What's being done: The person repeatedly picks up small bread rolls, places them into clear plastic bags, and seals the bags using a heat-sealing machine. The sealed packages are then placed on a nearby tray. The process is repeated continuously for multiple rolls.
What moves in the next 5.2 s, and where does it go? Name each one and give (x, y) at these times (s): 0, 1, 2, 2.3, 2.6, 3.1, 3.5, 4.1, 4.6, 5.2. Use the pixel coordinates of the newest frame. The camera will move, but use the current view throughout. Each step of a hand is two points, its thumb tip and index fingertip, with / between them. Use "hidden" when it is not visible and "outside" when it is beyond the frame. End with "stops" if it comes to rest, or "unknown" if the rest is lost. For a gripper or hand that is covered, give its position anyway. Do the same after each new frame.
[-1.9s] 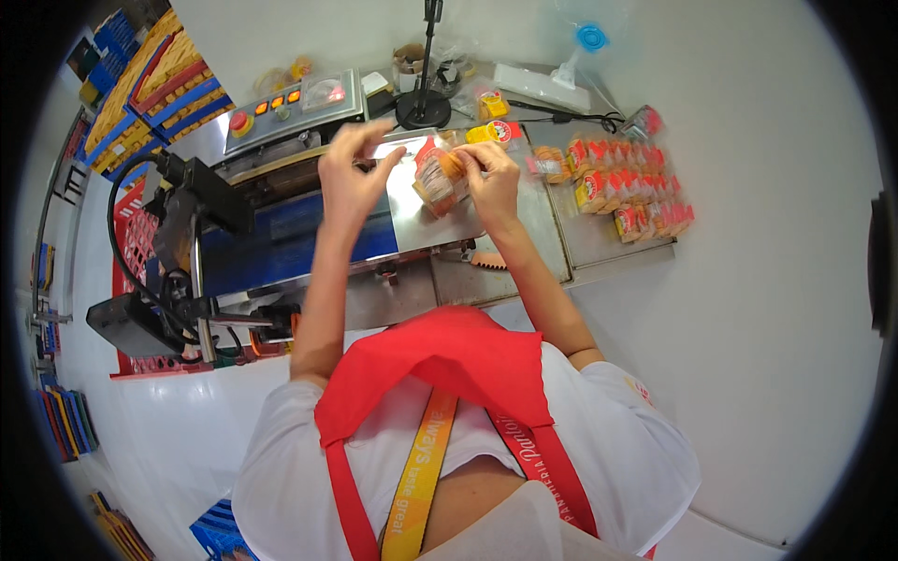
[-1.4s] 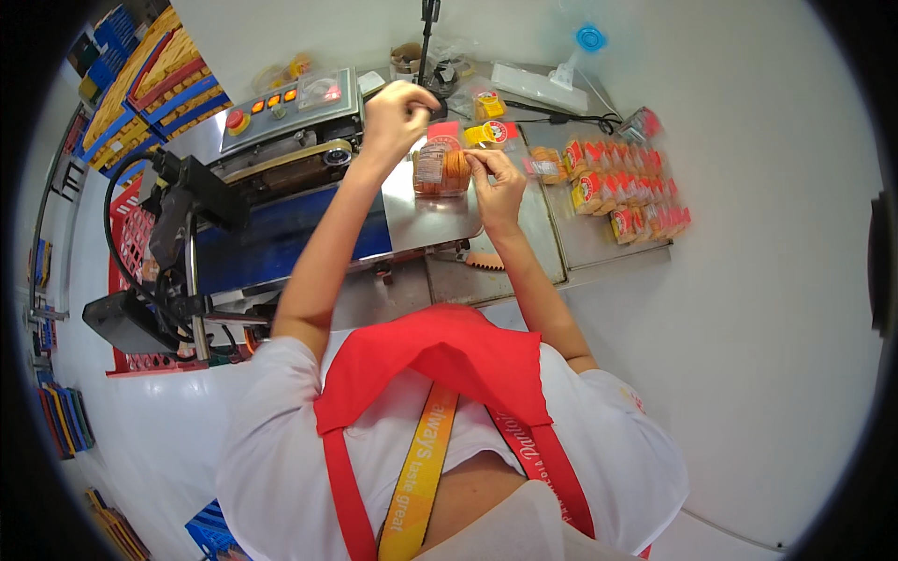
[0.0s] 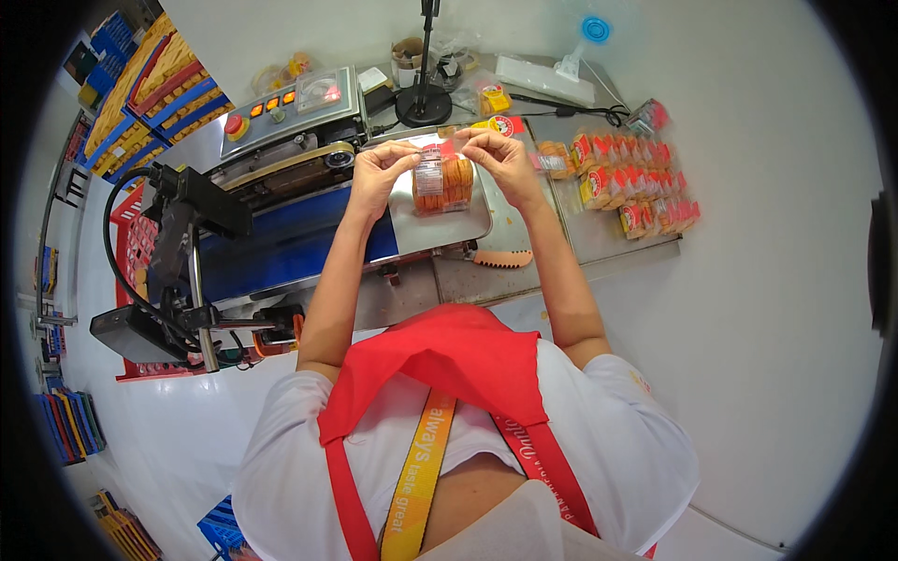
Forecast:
clear bag of round biscuits: (442, 180) (418, 171) (362, 189) (362, 186) (339, 196) (215, 250) stops
clear bag of round biscuits: (551, 160) (551, 160) (551, 160) (551, 160) (550, 159) (483, 134) (449, 126) (436, 160) (436, 171) (432, 168)
left hand: (419, 160)/(420, 154) (389, 140)/(385, 135) (367, 209)/(348, 172) (348, 212)/(331, 178) (323, 219)/(308, 186) (487, 171)/(461, 120) (403, 113)/(440, 110) (412, 151)/(403, 142) (412, 149)/(414, 148) (404, 145)/(411, 142)
right hand: (467, 150)/(464, 149) (429, 136)/(435, 130) (354, 170)/(363, 158) (384, 153)/(384, 149) (545, 158)/(546, 152) (509, 99)/(512, 106) (508, 99)/(518, 94) (453, 146)/(464, 141) (462, 141)/(460, 142) (462, 145)/(458, 144)

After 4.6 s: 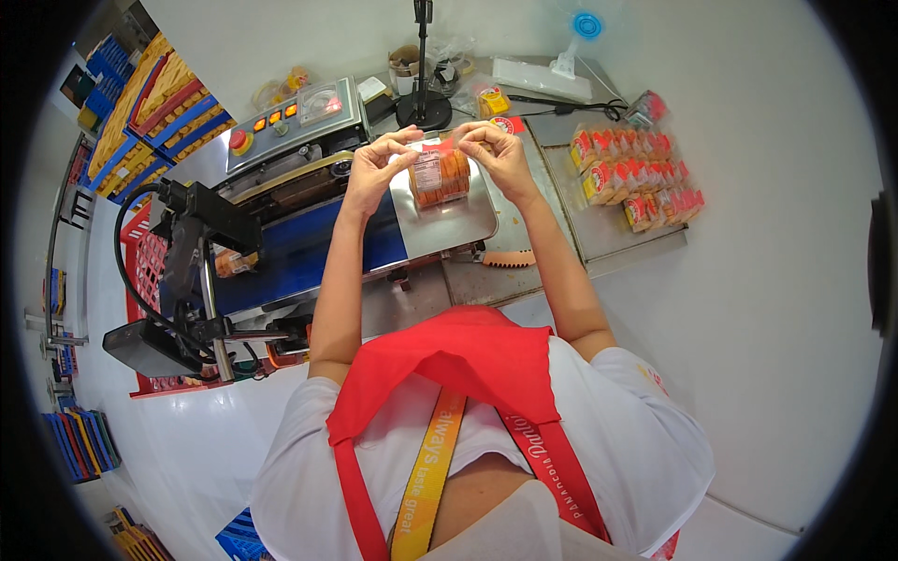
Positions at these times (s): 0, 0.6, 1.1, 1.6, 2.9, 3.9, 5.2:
clear bag of round biscuits: (439, 175) (434, 172) (422, 185) (417, 179) (351, 202) (225, 263) (225, 263)
clear bag of round biscuits: (596, 182) (596, 182) (596, 182) (596, 182) (603, 183) (476, 136) (423, 174)
left hand: (414, 156)/(416, 154) (406, 152)/(412, 148) (395, 167)/(389, 162) (389, 149)/(386, 146) (338, 224)/(320, 191) (419, 126)/(436, 111) (405, 156)/(404, 152)
right hand: (462, 145)/(461, 145) (463, 148)/(459, 147) (450, 159)/(452, 156) (423, 142)/(425, 137) (607, 170)/(613, 170) (478, 122)/(538, 64) (453, 142)/(449, 140)

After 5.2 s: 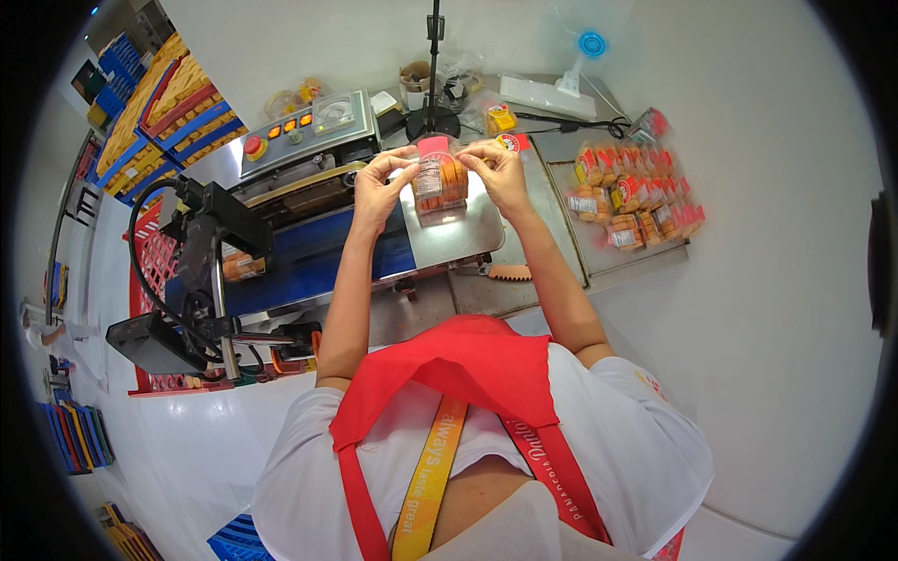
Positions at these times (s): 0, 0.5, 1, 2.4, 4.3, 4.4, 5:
clear bag of round biscuits: (439, 180) (439, 185) (436, 188) (369, 212) (261, 252) stops
clear bag of round biscuits: (589, 203) (589, 203) (589, 203) (593, 199) (436, 173) (435, 173) (437, 186)
left hand: (415, 168)/(415, 165) (412, 176)/(402, 171) (403, 167)/(401, 162) (353, 229)/(339, 199) (415, 156)/(411, 153) (415, 156)/(411, 153) (413, 164)/(414, 160)
right hand: (462, 156)/(459, 154) (464, 169)/(473, 156) (443, 156)/(452, 147) (570, 192)/(571, 188) (464, 157)/(462, 157) stops

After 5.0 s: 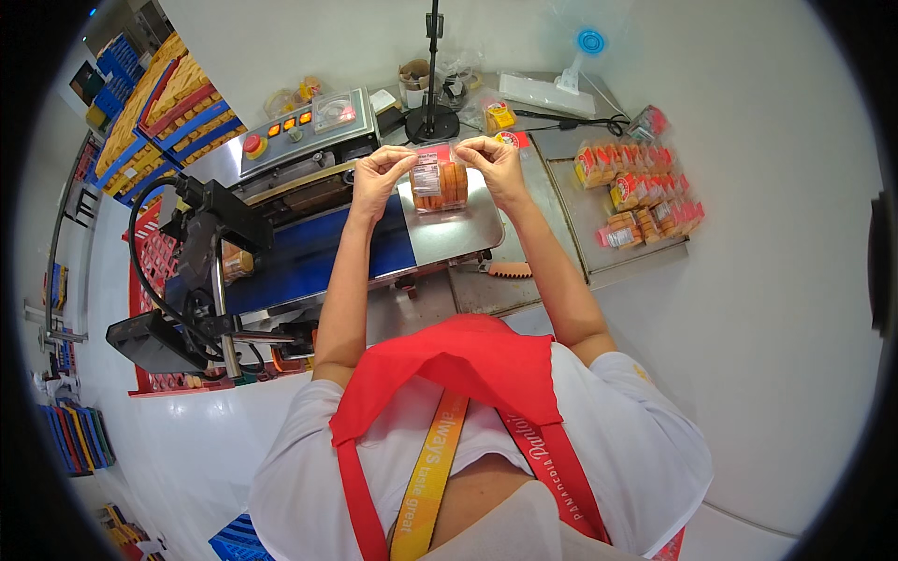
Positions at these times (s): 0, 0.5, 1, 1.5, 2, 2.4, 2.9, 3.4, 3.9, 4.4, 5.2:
clear bag of round biscuits: (439, 181) (436, 185) (434, 191) (432, 199) (388, 201) (361, 210) (292, 237) stops
clear bag of round biscuits: (586, 167) (586, 167) (586, 167) (586, 167) (586, 167) (593, 168) (512, 143) (451, 137) (448, 164) (443, 175) (437, 193)
left hand: (413, 161)/(415, 157) (410, 169)/(401, 168) (399, 162)/(399, 156) (396, 172)/(401, 162) (360, 224)/(353, 198) (340, 223)/(334, 198) (495, 144)/(479, 120) (419, 136)/(437, 125) (428, 161)/(419, 157) (419, 152)/(421, 150) (403, 163)/(403, 159)
right hand: (460, 152)/(458, 150) (461, 161)/(468, 154) (438, 157)/(446, 151) (410, 175)/(411, 163) (409, 163)/(409, 157) (595, 162)/(600, 161) (513, 89)/(517, 99) (471, 144)/(523, 85) (472, 154)/(474, 146) (462, 149)/(461, 147) (440, 159)/(449, 151)

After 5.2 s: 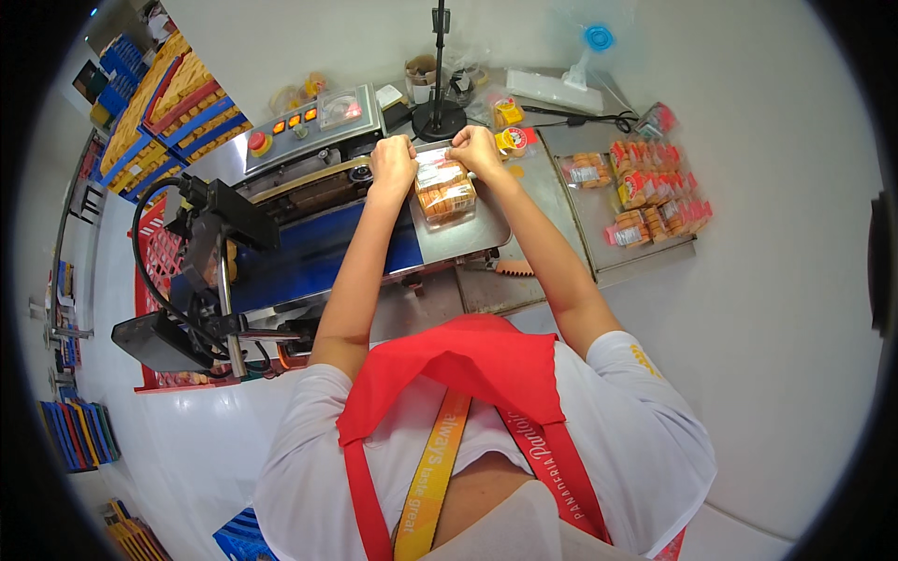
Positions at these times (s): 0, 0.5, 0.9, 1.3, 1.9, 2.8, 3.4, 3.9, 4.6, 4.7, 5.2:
clear bag of round biscuits: (445, 191) (436, 198) (385, 206) (368, 211) (242, 260) (242, 260) (242, 260) (242, 260) hidden hidden hidden
clear bag of round biscuits: (585, 170) (585, 170) (585, 170) (591, 167) (526, 120) (459, 159) (442, 171) (446, 163) (439, 167) (436, 176) (444, 190)
left hand: (409, 160)/(410, 155) (405, 168)/(408, 158) (373, 219)/(361, 193) (346, 229)/(335, 203) (515, 167)/(495, 116) (436, 169)/(419, 146) (453, 183)/(425, 143) (442, 176)/(412, 140) (406, 166)/(403, 161) (403, 171)/(402, 168) (431, 194)/(413, 160)
right hand: (447, 155)/(456, 147) (416, 175)/(425, 163) (368, 188)/(379, 175) (569, 168)/(571, 167) (535, 92)/(541, 96) (471, 168)/(484, 148) (430, 150)/(455, 136) (478, 137)/(485, 138) (459, 170)/(462, 168) (456, 167)/(461, 164) (434, 158)/(433, 147)

